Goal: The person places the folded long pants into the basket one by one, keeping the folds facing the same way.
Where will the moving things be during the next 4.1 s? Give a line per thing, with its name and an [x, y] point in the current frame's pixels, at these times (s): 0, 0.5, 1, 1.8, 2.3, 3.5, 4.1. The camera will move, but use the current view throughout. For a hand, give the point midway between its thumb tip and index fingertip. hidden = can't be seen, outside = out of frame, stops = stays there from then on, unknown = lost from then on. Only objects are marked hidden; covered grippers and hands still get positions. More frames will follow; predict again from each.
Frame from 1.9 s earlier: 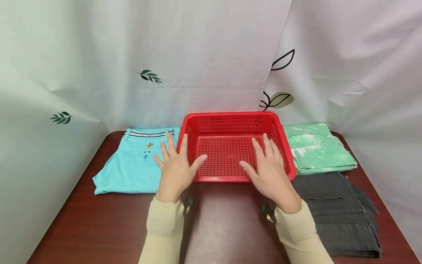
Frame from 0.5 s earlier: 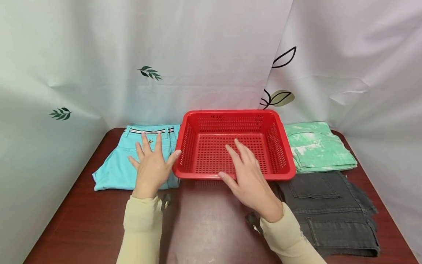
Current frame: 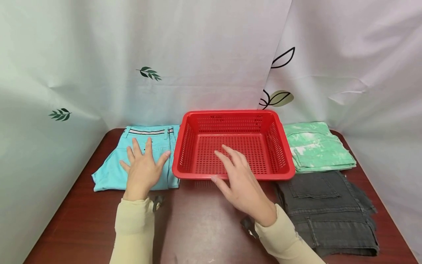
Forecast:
left hand: [153, 146] [144, 151] [136, 159] [135, 168] [136, 173] [137, 178] [130, 179]
right hand: [210, 167] [196, 177] [184, 188] [172, 203] [168, 203] [163, 206] [161, 210]

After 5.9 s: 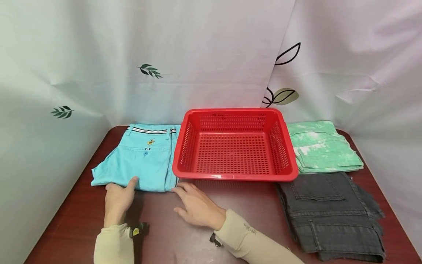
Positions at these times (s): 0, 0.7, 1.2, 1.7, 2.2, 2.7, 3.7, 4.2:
folded light blue pants: [140, 156] [140, 155] [141, 154] [141, 154] [140, 153] [137, 152] [129, 153] [122, 156]
left hand: [118, 183] [117, 178] [124, 172] [126, 173] [125, 171] [120, 167] [109, 161] [101, 163]

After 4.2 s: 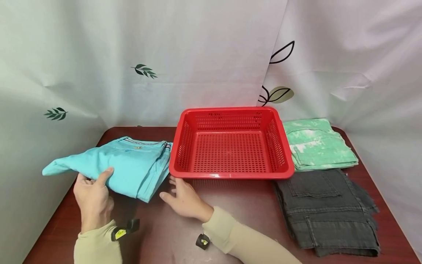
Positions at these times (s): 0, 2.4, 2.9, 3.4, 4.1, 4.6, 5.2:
folded light blue pants: [119, 157] [85, 150] [99, 149] [107, 149] [118, 153] [126, 153] [133, 155]
left hand: [97, 164] [45, 165] [63, 165] [70, 166] [81, 169] [86, 168] [93, 167]
right hand: [161, 182] [162, 148] [173, 138] [182, 131] [188, 126] [188, 133] [181, 140]

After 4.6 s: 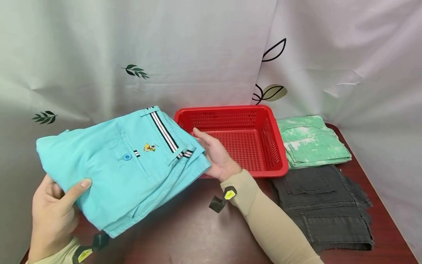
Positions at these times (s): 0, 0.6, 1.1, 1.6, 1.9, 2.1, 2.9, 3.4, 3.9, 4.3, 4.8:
folded light blue pants: [118, 155] [125, 157] [126, 157] [129, 153] [129, 149] [132, 147] [143, 144] [148, 141] [155, 138] [158, 135] [163, 133]
left hand: [76, 172] [84, 171] [87, 170] [88, 168] [86, 166] [88, 164] [99, 158] [104, 154] [109, 151] [113, 149] [119, 147]
right hand: [182, 133] [174, 141] [175, 146] [178, 142] [180, 139] [183, 138] [193, 139] [199, 136] [204, 134] [208, 133] [212, 131]

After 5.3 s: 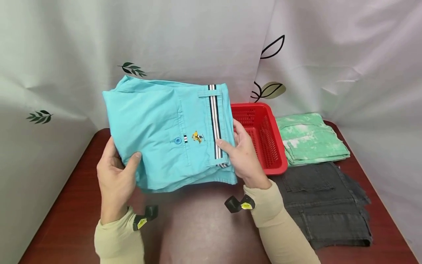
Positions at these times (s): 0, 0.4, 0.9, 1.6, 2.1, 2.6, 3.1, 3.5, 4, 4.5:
folded light blue pants: [169, 129] [174, 127] [180, 125] [190, 122] [193, 120] [200, 119] [204, 118] [208, 117] [211, 118] [211, 120]
left hand: [124, 140] [131, 137] [138, 135] [147, 135] [147, 132] [153, 128] [158, 127] [161, 132] [166, 129] [172, 129]
right hand: [217, 127] [220, 127] [226, 126] [236, 122] [240, 121] [246, 118] [249, 118] stops

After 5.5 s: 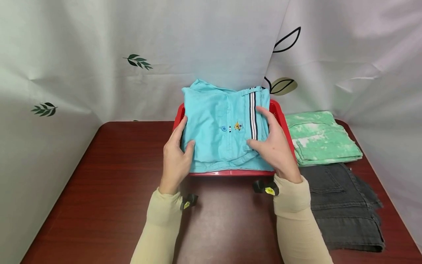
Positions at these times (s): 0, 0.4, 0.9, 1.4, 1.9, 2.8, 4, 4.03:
folded light blue pants: [222, 124] [223, 127] [224, 128] [226, 129] [226, 130] [226, 133] stops
left hand: [186, 127] [191, 133] [193, 135] [194, 137] [194, 139] [196, 142] stops
right hand: [250, 123] [247, 130] [249, 130] [250, 132] [250, 134] [250, 136] stops

